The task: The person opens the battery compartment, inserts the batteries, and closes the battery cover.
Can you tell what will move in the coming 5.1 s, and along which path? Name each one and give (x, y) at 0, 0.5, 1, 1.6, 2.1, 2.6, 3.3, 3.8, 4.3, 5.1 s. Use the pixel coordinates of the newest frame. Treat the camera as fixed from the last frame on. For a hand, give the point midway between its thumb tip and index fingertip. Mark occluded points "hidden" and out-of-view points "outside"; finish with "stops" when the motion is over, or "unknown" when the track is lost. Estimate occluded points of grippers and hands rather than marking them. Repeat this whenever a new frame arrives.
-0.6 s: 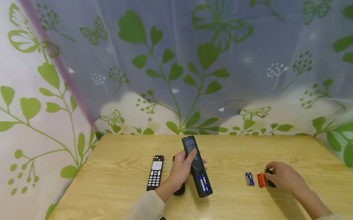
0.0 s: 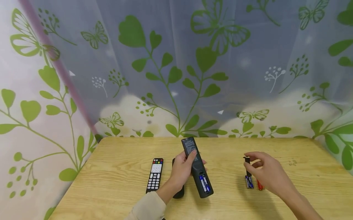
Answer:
rectangular black battery cover: (248, 166) (206, 172) (204, 176) (204, 177) (206, 179) (206, 181) (207, 183) (207, 184) (207, 185) (201, 183)
right hand: (239, 157) (202, 166) (200, 171) (200, 173) (202, 173) (202, 172) (205, 174) (206, 175) (206, 176) (216, 175)

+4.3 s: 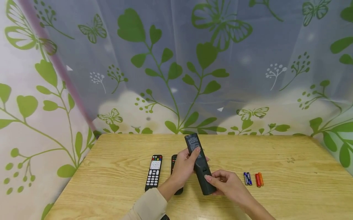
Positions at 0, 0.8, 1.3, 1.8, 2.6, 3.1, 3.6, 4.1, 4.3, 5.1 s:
long black remote control: (200, 164) (195, 164) (198, 165) (201, 162) (199, 171) stops
left hand: (199, 147) (193, 145) (195, 146) (194, 146) (192, 162) (192, 163) (192, 162) (183, 155) (180, 155) (177, 161)
right hand: (206, 173) (215, 173) (199, 173) (200, 166) (200, 175) (199, 177) (206, 172) (211, 167) (212, 166) (201, 169)

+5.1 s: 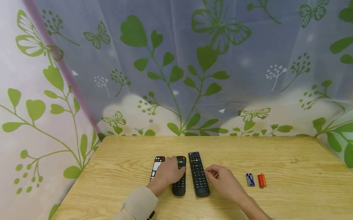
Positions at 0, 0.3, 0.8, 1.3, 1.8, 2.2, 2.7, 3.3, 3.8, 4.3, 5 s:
rounded black remote control: (179, 177) (179, 176) (177, 174) (177, 172) (178, 164) (183, 158) (185, 157) (187, 153) (185, 152) (184, 151) (181, 151)
left hand: (180, 162) (178, 163) (174, 162) (174, 160) (176, 154) (179, 149) (183, 147) (186, 140) (185, 138) (186, 141) (183, 139)
right hand: (203, 170) (190, 168) (182, 173) (182, 177) (184, 163) (189, 157) (194, 156) (194, 155) (190, 157) (187, 160) (185, 163)

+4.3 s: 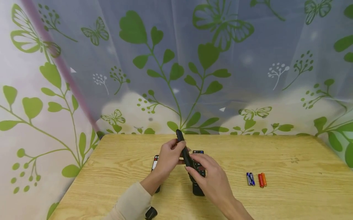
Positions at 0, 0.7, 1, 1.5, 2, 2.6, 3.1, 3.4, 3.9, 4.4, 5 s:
rounded black remote control: (186, 155) (183, 156) (182, 157) (183, 158) (183, 160) (183, 163) (182, 163) (181, 161) (182, 163) (183, 165) (180, 163)
right hand: (187, 159) (185, 163) (184, 163) (183, 165) (182, 166) stops

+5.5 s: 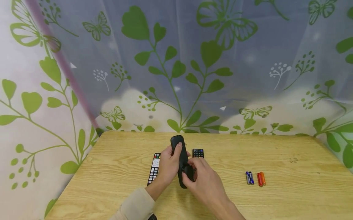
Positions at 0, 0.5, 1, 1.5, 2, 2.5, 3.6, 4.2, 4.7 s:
rounded black battery cover: (189, 172) (203, 163) (267, 153) (281, 168) (281, 169) (280, 171) hidden hidden hidden
right hand: (185, 166) (200, 158) (257, 148) (271, 160) (272, 163) (272, 165) (256, 171) stops

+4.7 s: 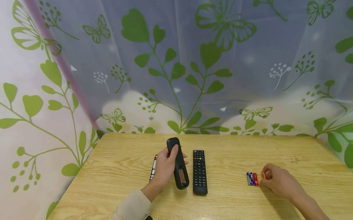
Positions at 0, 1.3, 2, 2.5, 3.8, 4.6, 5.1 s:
orange battery: (264, 176) (202, 176) (186, 177) (185, 180) (184, 177) stops
right hand: (257, 173) (200, 174) (184, 174) (184, 177) (184, 177) (188, 180) (187, 178)

